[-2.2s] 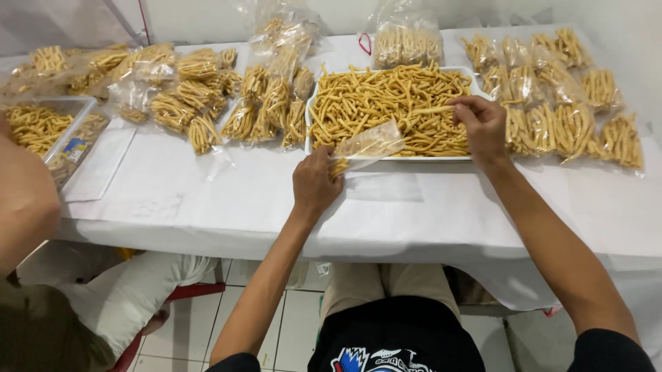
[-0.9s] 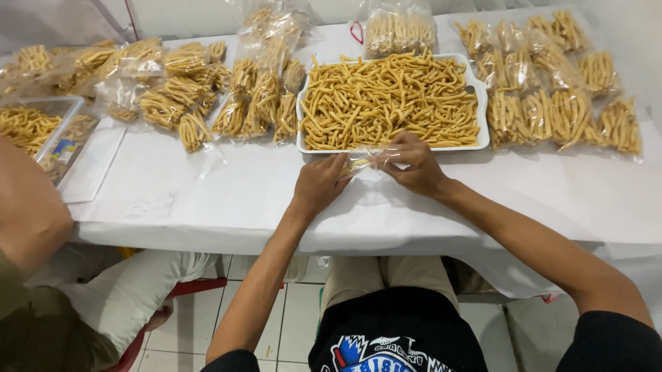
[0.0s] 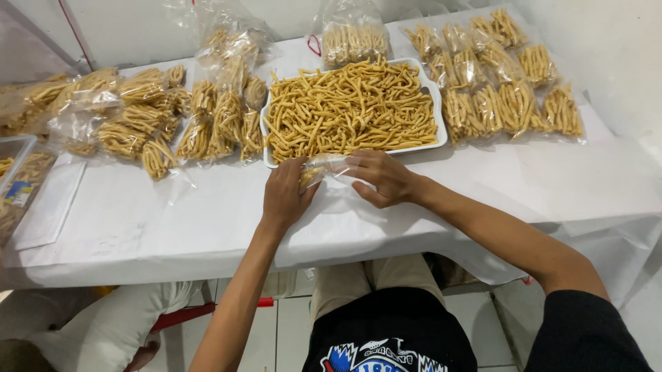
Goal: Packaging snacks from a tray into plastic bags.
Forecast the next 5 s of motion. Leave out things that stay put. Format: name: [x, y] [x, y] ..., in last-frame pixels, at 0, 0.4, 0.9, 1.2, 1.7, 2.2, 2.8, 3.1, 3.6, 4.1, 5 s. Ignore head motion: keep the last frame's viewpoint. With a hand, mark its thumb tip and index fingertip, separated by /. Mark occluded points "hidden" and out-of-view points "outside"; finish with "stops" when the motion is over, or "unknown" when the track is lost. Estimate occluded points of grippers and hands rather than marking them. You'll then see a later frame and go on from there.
clear plastic bag partly filled with snack sticks: [327, 169] [330, 167] [323, 177] [323, 160] [320, 156] [323, 155] [328, 149] [336, 153] [355, 146] [349, 147] [349, 147]
yellow snack stick: hidden hidden hidden hidden hidden hidden [382, 110] [356, 136] [356, 135] hidden hidden
left hand: [319, 179]/[306, 160] [301, 180]/[300, 159] [300, 175]/[298, 156] [296, 185]/[290, 152] [298, 187]/[291, 162] [306, 184]/[292, 163] [307, 184]/[294, 162] [314, 184]/[303, 162] [340, 171]/[329, 144] [345, 165]/[330, 141] [327, 174]/[318, 139]
right hand: [352, 183]/[339, 177] [351, 173]/[353, 171] [336, 191]/[324, 184] [387, 117]/[390, 114] [404, 112]/[403, 105] [415, 82]/[418, 78] [401, 99]/[401, 97] [375, 130]/[370, 125] [374, 130]/[373, 125] [361, 143]/[366, 137] [372, 140]/[372, 148]

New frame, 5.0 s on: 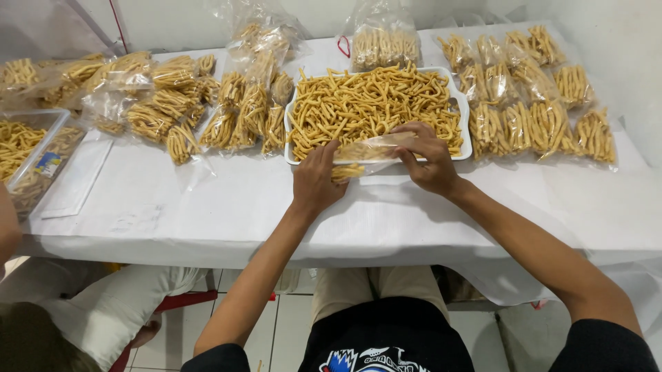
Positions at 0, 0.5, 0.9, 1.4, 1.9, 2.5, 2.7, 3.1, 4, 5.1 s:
clear plastic bag partly filled with snack sticks: [370, 154] [367, 157] [367, 163] [369, 161] [369, 158] [368, 164] [368, 163] [370, 164] [366, 163] [361, 169]
left hand: [344, 178]/[340, 142] [328, 172]/[337, 143] [347, 181]/[336, 138] [346, 178]/[339, 139] [340, 170]/[336, 138] [354, 176]/[337, 144] [354, 178]/[339, 144] [346, 175]/[339, 144] [328, 164]/[332, 151] [331, 170]/[330, 164]
right hand: [395, 149]/[393, 157] [393, 158]/[389, 162] [393, 161]/[387, 166] [403, 160]/[387, 162] [389, 168]/[401, 165] [385, 185]/[380, 170] [387, 174]/[380, 173] [398, 168]/[377, 162] [393, 173]/[377, 176] [385, 181]/[364, 183]

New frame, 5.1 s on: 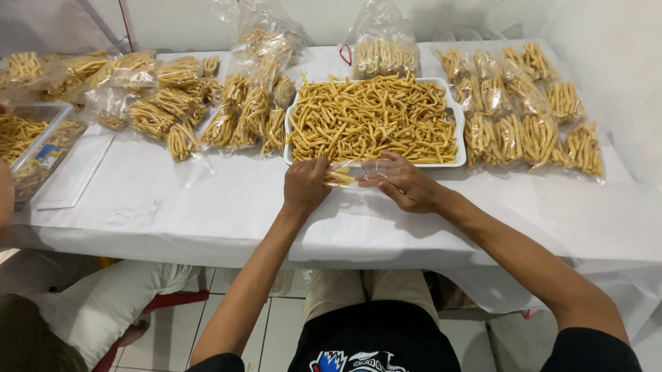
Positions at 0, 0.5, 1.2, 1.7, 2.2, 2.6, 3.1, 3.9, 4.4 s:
clear plastic bag partly filled with snack sticks: [356, 174] [356, 173] [359, 173] [357, 174] [357, 170] [360, 167] [354, 160] [351, 159] [351, 156]
left hand: [326, 174]/[326, 167] [327, 175]/[325, 171] [328, 174]/[326, 168] [334, 174]/[325, 165] [328, 185]/[320, 173] [329, 187]/[322, 172] [327, 182]/[318, 170] [338, 178]/[314, 159] [337, 177]/[314, 163]
right hand: [379, 185]/[358, 186] [379, 186]/[356, 185] [379, 187]/[367, 191] [378, 187]/[385, 194] [417, 133]/[422, 141] [411, 153]/[412, 138] [404, 145]/[402, 136] [423, 125]/[419, 119] [434, 113]/[429, 115]

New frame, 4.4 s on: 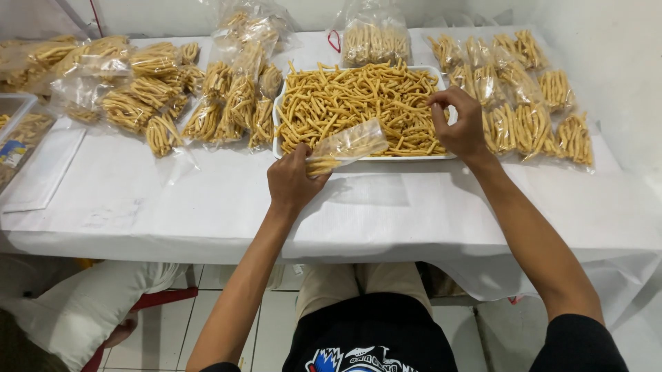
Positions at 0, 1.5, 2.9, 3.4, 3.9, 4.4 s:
clear plastic bag partly filled with snack sticks: [345, 148] [354, 153] [354, 163] stops
yellow snack stick: [416, 107] [351, 154] hidden hidden hidden hidden
left hand: [332, 170]/[308, 156] [344, 167]/[334, 151] [340, 169]/[350, 159] [337, 165]/[347, 154] [319, 160]/[317, 143] [322, 161]/[320, 159]
right hand: [432, 102]/[426, 104] [363, 157]/[362, 153] [359, 170]/[359, 168] [359, 177]/[351, 166] [380, 167]/[377, 167] [368, 178]/[352, 168]

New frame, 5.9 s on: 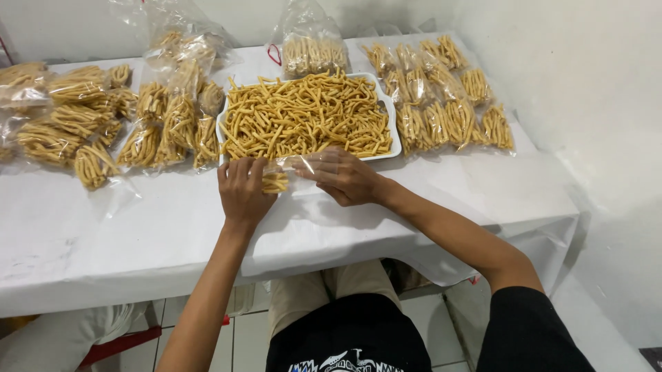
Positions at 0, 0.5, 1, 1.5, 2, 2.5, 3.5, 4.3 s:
clear plastic bag partly filled with snack sticks: [294, 173] [281, 154] [279, 149] [275, 149] [285, 148] [278, 145] [275, 146] [274, 151]
left hand: [270, 173]/[265, 162] [258, 173]/[249, 163] [260, 179]/[245, 162] [260, 178]/[243, 161] [273, 181]/[253, 162] [267, 179]/[241, 161] stops
right hand: [319, 185]/[297, 177] [348, 143]/[328, 136] [344, 129]/[340, 123] [324, 142]/[328, 137] [339, 127]/[343, 123] [342, 120]/[343, 120] [344, 132]/[334, 125] [332, 145]/[335, 141]

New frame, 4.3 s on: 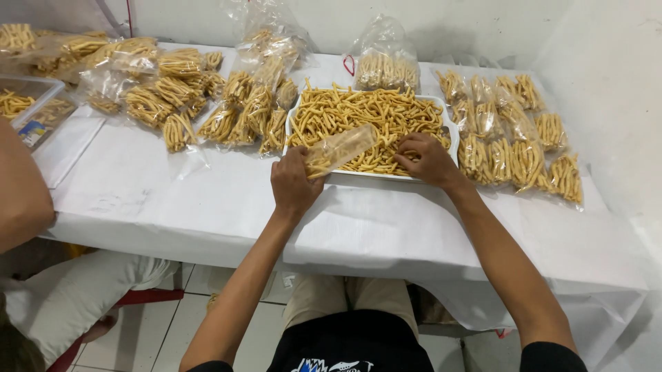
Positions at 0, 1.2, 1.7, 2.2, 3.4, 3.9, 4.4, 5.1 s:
left hand: [325, 170]/[307, 153] [317, 169]/[306, 158] [320, 175]/[307, 157] [322, 175]/[307, 158] [320, 173]/[307, 157] [326, 175]/[310, 162] [324, 175]/[308, 160] [335, 183]/[316, 161]
right hand: [393, 158]/[397, 154] [393, 149]/[406, 139] [392, 147]/[405, 138] [403, 145]/[400, 134] [406, 143]/[402, 138] [388, 147]/[389, 132] [385, 157]/[384, 137] [368, 152]/[375, 142]

